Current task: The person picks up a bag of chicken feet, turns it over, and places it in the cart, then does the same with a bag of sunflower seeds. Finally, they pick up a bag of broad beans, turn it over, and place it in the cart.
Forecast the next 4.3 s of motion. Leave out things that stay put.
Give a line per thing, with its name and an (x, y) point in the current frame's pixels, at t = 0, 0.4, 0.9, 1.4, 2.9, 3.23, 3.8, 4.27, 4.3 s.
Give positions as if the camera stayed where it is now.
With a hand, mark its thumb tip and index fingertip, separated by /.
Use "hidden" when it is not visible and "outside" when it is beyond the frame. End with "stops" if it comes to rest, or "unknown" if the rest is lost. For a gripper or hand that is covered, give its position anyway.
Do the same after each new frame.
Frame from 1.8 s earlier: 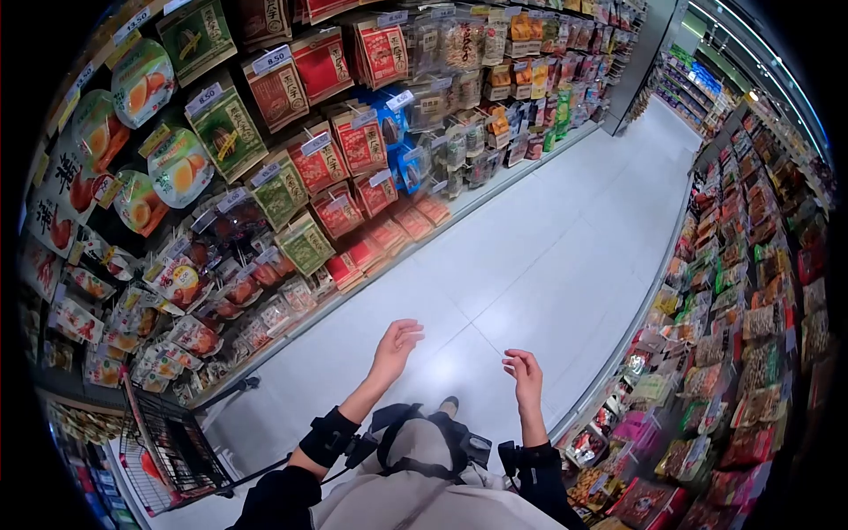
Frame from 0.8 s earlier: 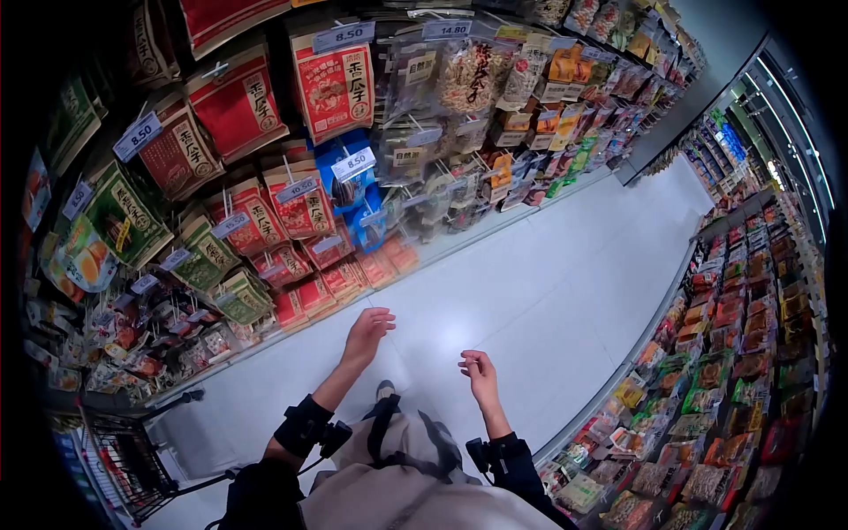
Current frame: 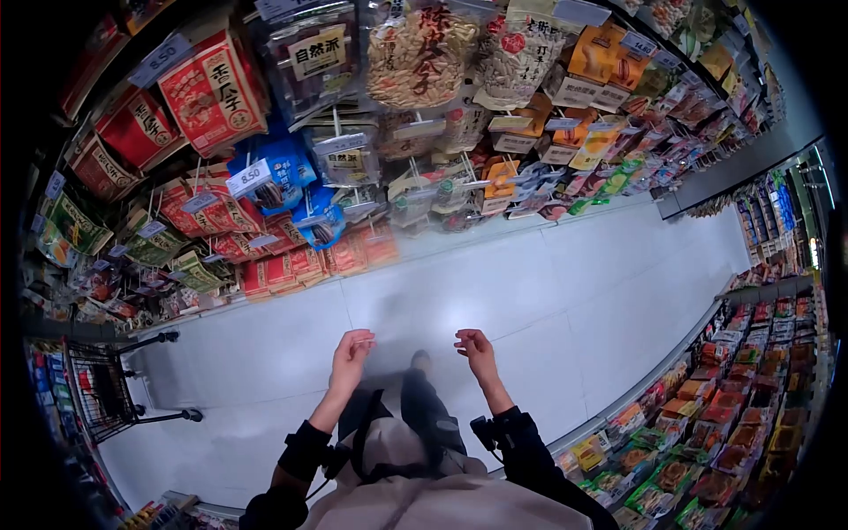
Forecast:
clear bag of sunflower seeds with cream top: hidden hidden hidden hidden (415, 228) (422, 235) (404, 302) (382, 320) (379, 322)
left hand: (366, 341)/(369, 332) (355, 341)/(356, 332) (327, 342)/(330, 337) (338, 335)/(340, 330) (402, 309)/(401, 305) (401, 313)/(401, 308) (403, 322)/(387, 307) (389, 338)/(379, 331) (387, 338)/(376, 331)
right hand: (466, 337)/(459, 333) (437, 335)/(435, 328) (385, 345)/(385, 341) (404, 331)/(404, 331) (434, 218)/(434, 217) (438, 224)/(435, 221) (420, 279)/(421, 282) (392, 285)/(387, 293) (390, 285)/(385, 293)

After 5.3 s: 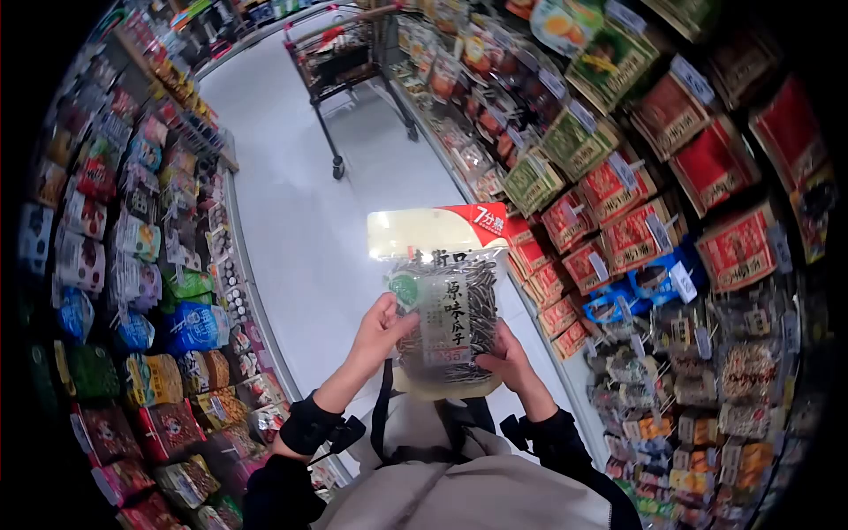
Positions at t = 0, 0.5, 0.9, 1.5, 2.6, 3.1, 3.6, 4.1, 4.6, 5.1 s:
clear bag of sunflower seeds with cream top: (441, 299) (306, 146) (289, 67) (264, 37) (232, 21) (243, 11) (263, 1) (268, 3) outside outside
left hand: (415, 315)/(411, 302) (313, 192)/(319, 178) (294, 112)/(297, 111) (269, 87)/(274, 84) (228, 49)/(233, 51) (236, 35)/(237, 36) (255, 21)/(258, 23) (261, 20)/(263, 24) (268, 14)/(271, 17) (285, 12)/(290, 13)
right hand: (474, 362)/(475, 313) (376, 216)/(369, 177) (347, 117)/(342, 99) (303, 65)/(308, 60) (253, 25)/(257, 26) (293, 5)/(294, 10) (286, 4)/(292, 6) (281, 16)/(286, 19) (284, 17)/(289, 18) (292, 18)/(295, 20)

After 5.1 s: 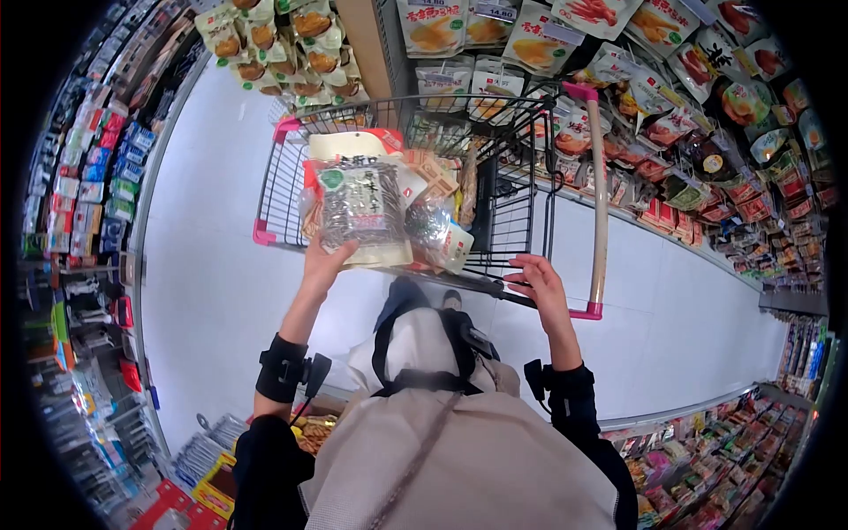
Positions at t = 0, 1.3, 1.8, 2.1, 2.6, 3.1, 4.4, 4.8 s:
clear bag of sunflower seeds with cream top: (359, 199) (409, 217) (410, 227) (423, 215) stops
brown and dark red paper bag of sunflower seeds: (433, 172) (433, 172) (433, 172) (433, 172) (436, 179) (434, 195) (418, 146) (432, 150)
left hand: (354, 243)/(339, 230) (383, 216)/(399, 201) (383, 212)/(383, 208) (414, 181)/(421, 170) (422, 175)/(424, 163) (409, 173)/(415, 172) (376, 206)/(386, 162) (381, 212)/(388, 169)
right hand: (528, 266)/(518, 258) (469, 241)/(463, 240) (469, 245)/(463, 243) (463, 246)/(461, 242) (469, 244)/(467, 238) (466, 243)/(465, 235) (428, 200)/(446, 179) (429, 209)/(448, 185)

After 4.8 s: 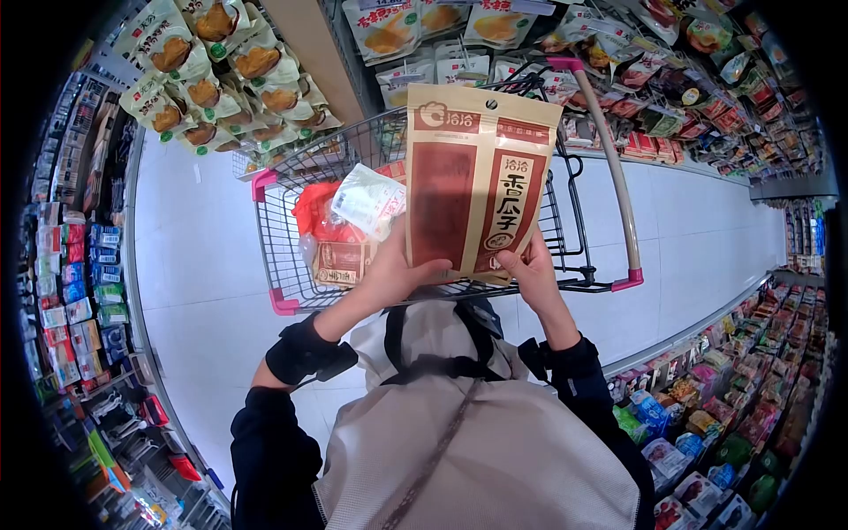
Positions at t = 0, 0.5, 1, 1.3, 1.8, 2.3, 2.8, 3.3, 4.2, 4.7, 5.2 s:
brown and dark red paper bag of sunflower seeds: (477, 183) (466, 186) (438, 207) (388, 221) (380, 209) (382, 211) (382, 211) (382, 211) (382, 211) hidden hidden
left hand: (444, 265)/(432, 214) (450, 258)/(438, 199) (430, 247)/(422, 210) (385, 236)/(380, 221) (369, 224)/(358, 220) (361, 201)/(348, 201) (554, 264)/(553, 230) (701, 347)/(712, 328) (739, 259)/(740, 251) (757, 247)/(757, 240) (762, 231)/(761, 225)
right hand: (500, 252)/(505, 217) (489, 251)/(509, 198) (485, 238)/(492, 202) (503, 251)/(499, 233) (512, 265)/(506, 251) (543, 267)/(534, 254) (654, 337)/(646, 326) (687, 372)/(685, 364) (731, 315)/(728, 310) (753, 297)/(750, 292) (760, 274)/(757, 271)

